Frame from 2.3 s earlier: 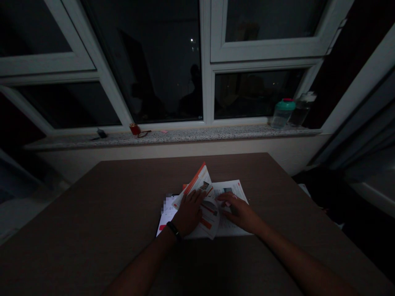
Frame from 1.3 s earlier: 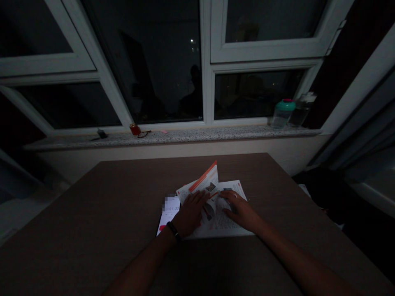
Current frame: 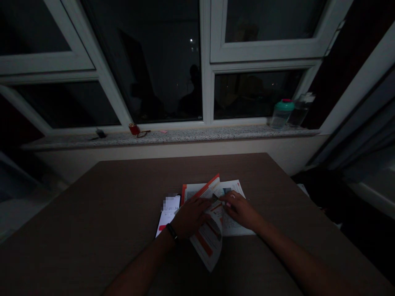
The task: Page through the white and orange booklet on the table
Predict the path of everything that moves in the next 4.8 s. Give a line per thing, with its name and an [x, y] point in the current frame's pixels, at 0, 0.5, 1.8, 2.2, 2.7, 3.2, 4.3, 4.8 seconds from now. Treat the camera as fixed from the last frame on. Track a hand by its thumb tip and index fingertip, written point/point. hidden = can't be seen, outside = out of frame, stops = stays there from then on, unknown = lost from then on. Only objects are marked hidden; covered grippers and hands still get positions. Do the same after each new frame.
white and orange booklet pages: [204, 221] [204, 222] [202, 218] [201, 218] [200, 214] [200, 213] [200, 208] [201, 208]
right hand: [228, 207]/[218, 200] [225, 209]/[215, 203] [224, 211]/[213, 207] [224, 214]/[215, 209] [223, 213]/[215, 209] [223, 217]/[217, 213] [224, 218]/[218, 216] [228, 225]/[223, 227]

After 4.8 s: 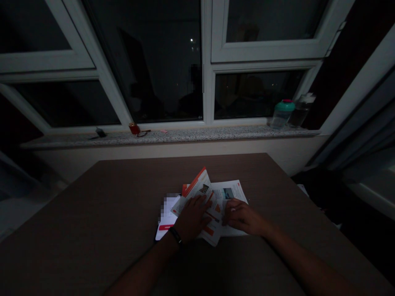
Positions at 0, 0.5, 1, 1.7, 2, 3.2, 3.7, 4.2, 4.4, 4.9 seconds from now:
white and orange booklet pages: [201, 208] [203, 208] [209, 208] stops
left hand: [208, 218]/[213, 203] [211, 218]/[212, 202] [216, 227]/[218, 208] [218, 230]/[220, 211] [218, 232]/[220, 212] [195, 211]/[209, 206] [195, 211]/[208, 207] [199, 213]/[206, 208] stops
right hand: [228, 225]/[223, 227] [223, 215]/[219, 208] [230, 201]/[225, 197] [232, 199]/[225, 196] [232, 199]/[225, 196] [225, 210]/[219, 204] [224, 212]/[218, 207] [222, 215]/[216, 209] [220, 213]/[215, 201] [226, 209]/[221, 198]

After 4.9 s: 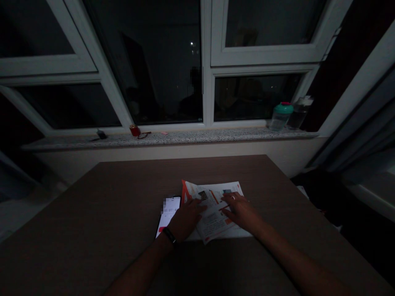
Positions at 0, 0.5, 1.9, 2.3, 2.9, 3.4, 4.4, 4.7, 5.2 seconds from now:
white and orange booklet pages: [210, 211] [211, 212] [209, 221] [209, 221] [206, 219] [206, 218] [205, 216] [203, 214] [202, 213]
left hand: [198, 216]/[207, 209] [193, 213]/[205, 207] [207, 218]/[210, 205] [202, 211]/[204, 203] [206, 215]/[205, 201] [205, 213]/[205, 200] [211, 217]/[208, 200] [209, 214]/[205, 198] [211, 217]/[209, 198]
right hand: [226, 211]/[221, 200] [226, 209]/[221, 202] [222, 216]/[215, 210] [222, 216]/[215, 210] [228, 205]/[216, 200] [223, 207]/[220, 199] [223, 210]/[218, 201] [224, 209]/[220, 197] [223, 206]/[222, 198]

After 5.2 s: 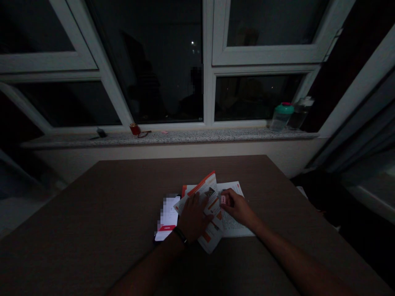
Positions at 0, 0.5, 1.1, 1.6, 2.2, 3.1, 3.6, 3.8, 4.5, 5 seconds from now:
white and orange booklet pages: [202, 212] [201, 212] [201, 212] [200, 210] [201, 210] [212, 209] [212, 210] [211, 210] [212, 210] [203, 207]
small pink and white eraser: [223, 200] [222, 202] [222, 214] [222, 213] [222, 208] [228, 200] [228, 199] [228, 199] [228, 199] [222, 209]
left hand: [211, 216]/[209, 198] [211, 216]/[209, 198] [212, 216]/[209, 197] [214, 218]/[208, 197] [213, 219]/[208, 197] [218, 223]/[212, 206] [223, 230]/[216, 212] [224, 234]/[219, 212] [226, 237]/[219, 213] [214, 220]/[210, 202]
right hand: [223, 206]/[222, 197] [222, 209]/[223, 202] [223, 224]/[224, 215] [222, 222]/[224, 214] [220, 214]/[223, 207] [228, 206]/[225, 198] [229, 205]/[226, 198] [229, 205]/[226, 198] [228, 205]/[225, 198] [223, 215]/[219, 206]

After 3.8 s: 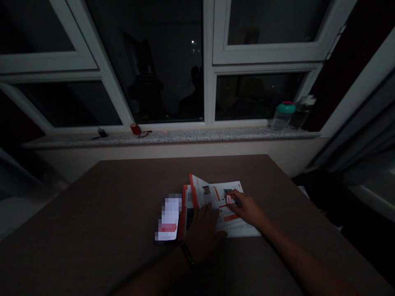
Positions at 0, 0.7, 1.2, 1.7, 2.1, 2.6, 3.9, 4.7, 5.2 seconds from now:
white and orange booklet pages: [212, 210] [212, 210] [204, 207] [201, 204] [203, 206] [203, 206] [203, 207] [202, 211] [202, 212]
small pink and white eraser: [229, 199] [228, 199] [222, 208] [224, 205] [220, 210] [220, 206] [218, 208] [219, 212] [220, 203]
left hand: [225, 234]/[219, 211] [227, 237]/[220, 213] [215, 220]/[211, 202] [208, 217]/[209, 201] [213, 224]/[211, 204] [212, 223]/[213, 203] [216, 223]/[216, 203] [218, 221]/[218, 205] [218, 220]/[218, 202]
right hand: [229, 205]/[227, 198] [229, 205]/[226, 198] [224, 215]/[220, 206] [224, 211]/[224, 204] [219, 216]/[222, 210] [219, 213]/[220, 202] [221, 207]/[224, 206] [221, 215]/[223, 212] [221, 205]/[224, 204]

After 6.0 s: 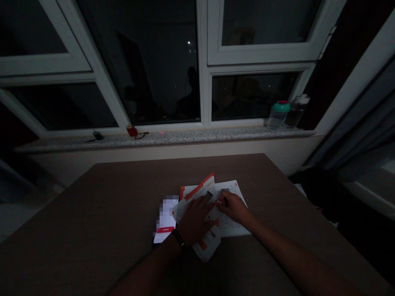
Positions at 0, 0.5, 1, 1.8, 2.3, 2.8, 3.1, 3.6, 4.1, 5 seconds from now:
white and orange booklet pages: [199, 217] [199, 217] [199, 221] [199, 222] [199, 225] [199, 225] [199, 225] [199, 230] [199, 230] [199, 235]
small pink and white eraser: [218, 202] [217, 209] [217, 210] [218, 205] [219, 202] [218, 206] [219, 202] [218, 205] [217, 208] [218, 204]
right hand: [219, 204]/[222, 204] [219, 211]/[220, 210] [219, 212]/[220, 211] [219, 208]/[221, 206] [220, 205]/[222, 205] [219, 208]/[221, 207] [221, 204]/[222, 204] [220, 208]/[221, 207] [219, 211]/[220, 209] [220, 205]/[222, 205]

